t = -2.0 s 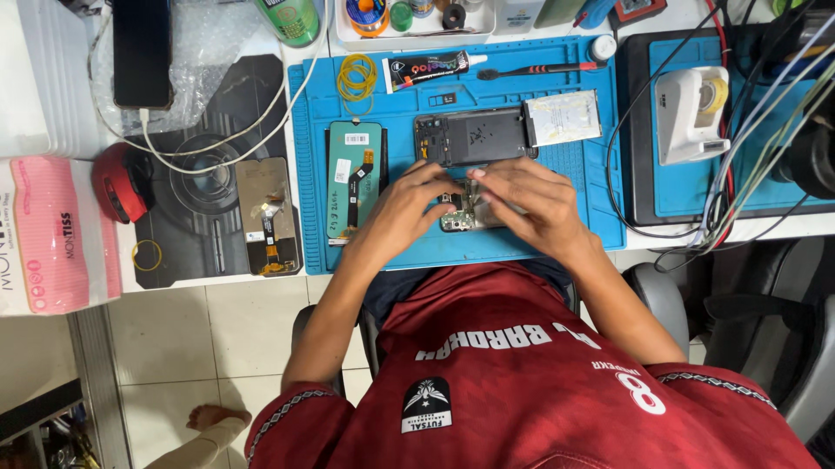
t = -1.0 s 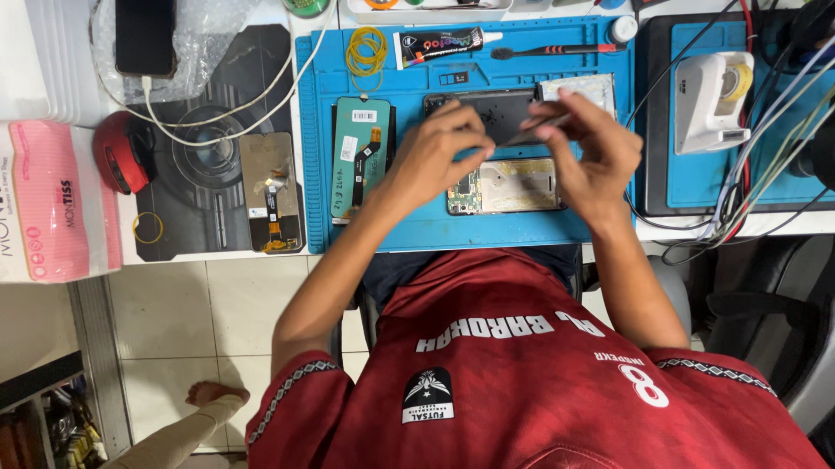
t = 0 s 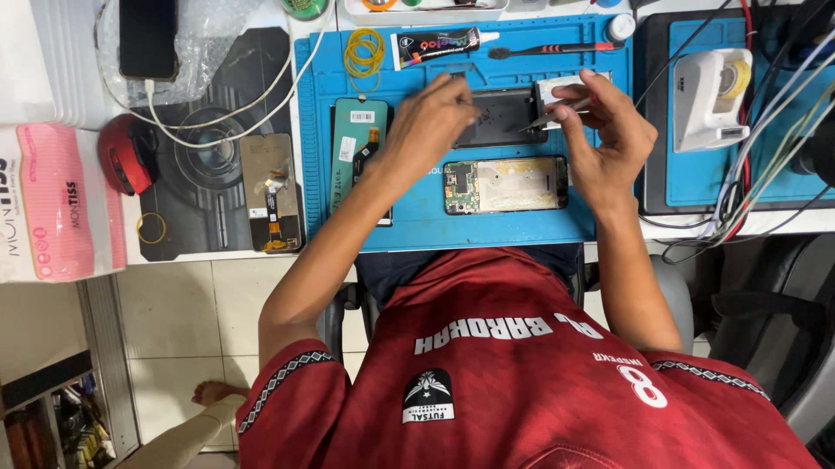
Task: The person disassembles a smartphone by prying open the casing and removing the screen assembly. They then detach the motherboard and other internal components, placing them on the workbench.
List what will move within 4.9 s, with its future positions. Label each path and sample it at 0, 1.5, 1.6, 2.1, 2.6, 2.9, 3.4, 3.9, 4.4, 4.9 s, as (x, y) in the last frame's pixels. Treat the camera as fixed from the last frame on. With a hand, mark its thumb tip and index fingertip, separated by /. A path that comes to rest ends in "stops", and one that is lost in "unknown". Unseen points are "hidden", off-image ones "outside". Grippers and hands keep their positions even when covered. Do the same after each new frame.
precision screwdriver with red cap: (558, 112) (546, 124) (540, 126) (477, 140) (471, 145) (452, 139) (443, 140) (442, 139) (443, 136) (446, 131)
left hand: (469, 124)/(477, 117) (449, 218)/(455, 156) (448, 220)/(451, 156) (450, 219)/(449, 128) (450, 218)/(448, 129) (450, 218)/(448, 132) (450, 214)/(445, 137) (441, 174)/(444, 151) (442, 172)/(446, 161) (441, 171)/(448, 160)
right hand: (559, 105)/(582, 69) (535, 116)/(552, 69) (529, 120)/(548, 72) (475, 141)/(481, 114) (466, 151)/(464, 120) (459, 160)/(449, 118) (466, 158)/(438, 124) (452, 160)/(438, 127) (458, 149)/(439, 115) (458, 152)/(445, 107)

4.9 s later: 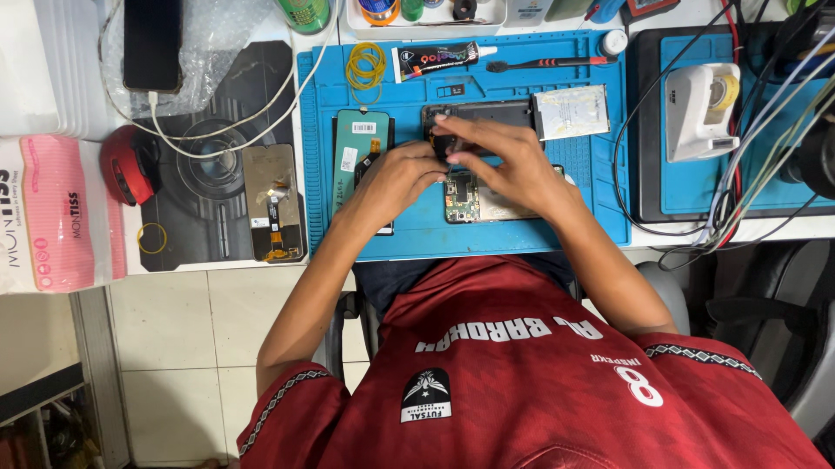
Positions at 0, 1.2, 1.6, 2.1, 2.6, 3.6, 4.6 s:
precision screwdriver with red cap: (444, 141) (452, 172) (452, 174) (452, 172) (443, 189) (434, 211) (444, 192)
left hand: (439, 180)/(445, 169) (467, 130)/(460, 126) (462, 124)/(457, 119) (463, 126)/(458, 121) (463, 131)/(463, 123) (474, 131)/(487, 125) (441, 216)/(446, 196)
right hand: (455, 160)/(443, 118) (452, 193)/(442, 156) (453, 194)/(441, 159) (452, 194)/(442, 157) (449, 207)/(435, 179) (440, 242)/(427, 215) (457, 206)/(440, 180)

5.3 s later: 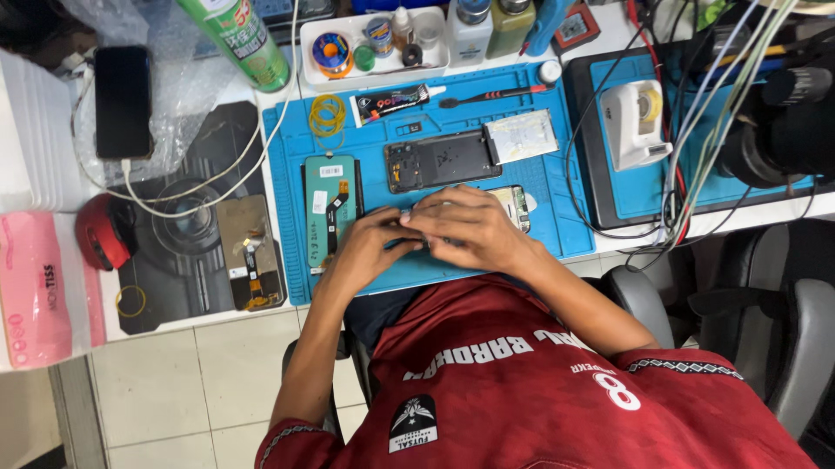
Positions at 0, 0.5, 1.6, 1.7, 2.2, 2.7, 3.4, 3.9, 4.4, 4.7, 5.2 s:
opened phone chassis with green motherboard: (472, 219) (472, 219) (472, 219) (472, 219) (472, 219) (472, 219) (472, 219) (472, 219) (468, 209) (449, 184) (460, 208)
precision screwdriver with red cap: (411, 224) (411, 228) (452, 192) (467, 185) (511, 159) (519, 150) (515, 154) (506, 156) (498, 174) (504, 158) (597, 170)
left hand: (414, 249)/(417, 234) (415, 251)/(413, 235) (430, 222)/(433, 215) (435, 208)/(436, 201) (458, 182)/(462, 171) (458, 175)/(459, 169) (437, 171)/(451, 166) (418, 252)/(433, 193) (424, 250)/(426, 180) (441, 196)/(424, 115) (373, 121)/(477, 97)
right hand: (424, 241)/(405, 218) (424, 246)/(407, 224) (455, 211)/(454, 172) (470, 195)/(477, 155) (511, 160)/(539, 116) (515, 152)/(550, 111) (512, 151)/(540, 112) (501, 162)/(496, 118) (493, 181)/(483, 154) (504, 164)/(498, 128) (616, 149)/(652, 114)

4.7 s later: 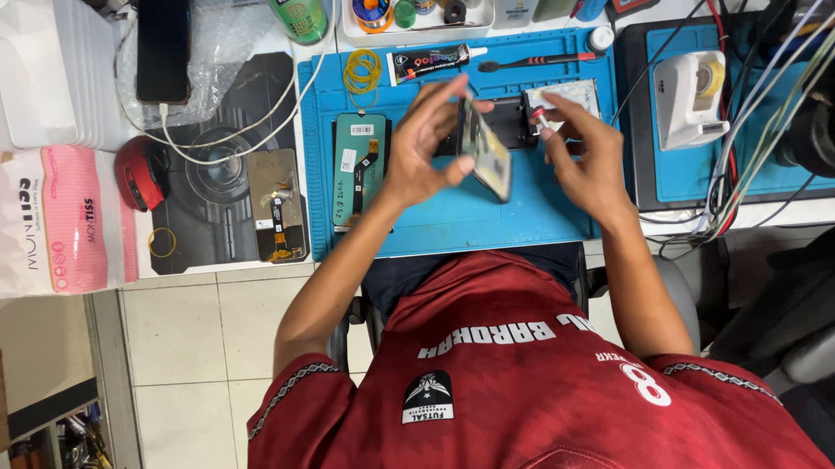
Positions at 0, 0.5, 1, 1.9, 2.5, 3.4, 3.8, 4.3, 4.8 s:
opened phone chassis with green motherboard: (485, 147) (491, 164) (506, 169) (515, 180) (515, 178) (500, 156) (494, 157) (486, 164) (486, 158)
precision screwdriver with red cap: (545, 126) (650, 141) (607, 181) (670, 198) (667, 228) (685, 169) (695, 138) hidden hidden
left hand: (477, 159)/(466, 71) (416, 65)/(530, 45) (445, 86)/(549, 80) (461, 101)/(572, 92) (458, 99)/(572, 96) (422, 64)/(536, 59) (415, 54)/(534, 46) (414, 64)/(531, 52) (416, 64)/(523, 48)
right hand: (545, 132)/(542, 92) (675, 118)/(723, 81) (621, 157)/(645, 142) (747, 226)/(791, 199) (719, 284)/(795, 253) (551, 348)/(558, 319) (671, 157)/(715, 118) (499, 199)/(498, 183) (480, 212)/(487, 163)

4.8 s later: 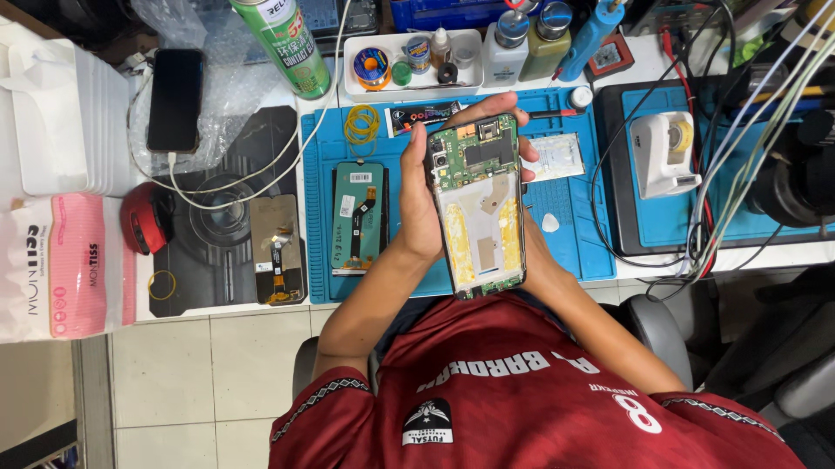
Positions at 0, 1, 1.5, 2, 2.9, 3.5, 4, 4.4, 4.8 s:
opened phone chassis with green motherboard: (478, 205) (500, 198) (503, 196) (501, 195) (499, 191) (506, 173) (507, 168) (501, 178) (496, 179)
left hand: (414, 120)/(509, 105) (475, 163)/(528, 127) (490, 168)/(533, 128) (484, 159)/(528, 125) (467, 154)/(517, 123) (497, 176)/(522, 120) (490, 172)/(517, 110) (477, 159)/(511, 113) (511, 157)/(509, 117)
right hand: (475, 247)/(481, 201) (530, 172)/(540, 168) (532, 170)/(537, 163) (534, 165)/(536, 161) (522, 159)/(530, 157) (522, 154)/(527, 149) stops

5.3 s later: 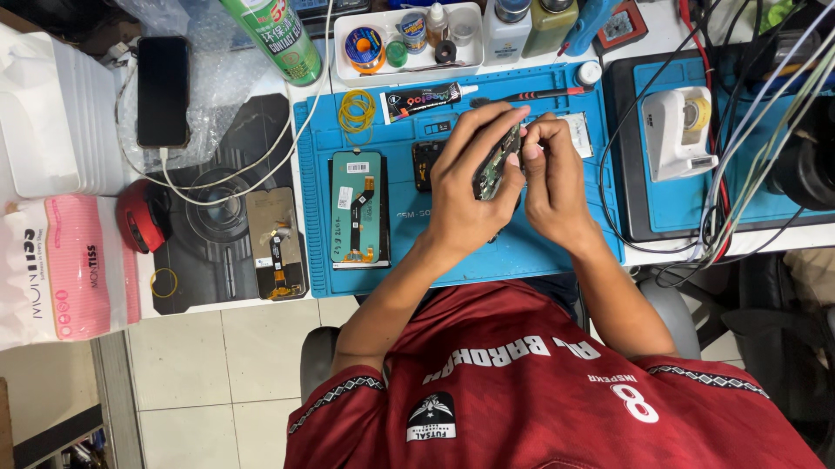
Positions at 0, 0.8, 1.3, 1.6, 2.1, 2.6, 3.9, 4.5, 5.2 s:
opened phone chassis with green motherboard: (497, 169) (502, 166) (511, 171) (511, 169) (513, 168) (515, 168) (469, 143) (471, 142) (457, 166)
left hand: (513, 155)/(522, 109) (519, 153)/(530, 116) (528, 157)/(538, 119) (530, 156)/(541, 115) (531, 152)/(539, 109) (534, 152)/(545, 113) (449, 107)/(425, 60) (410, 121)/(428, 51) (386, 111)/(444, 65)
right hand: (527, 144)/(529, 145) (524, 150)/(531, 139) (533, 150)/(540, 139) (537, 148)/(542, 139) (539, 141)/(548, 125) (541, 142)/(545, 131) (558, 174)/(553, 160) (537, 186)/(543, 169) (595, 91)/(604, 83)

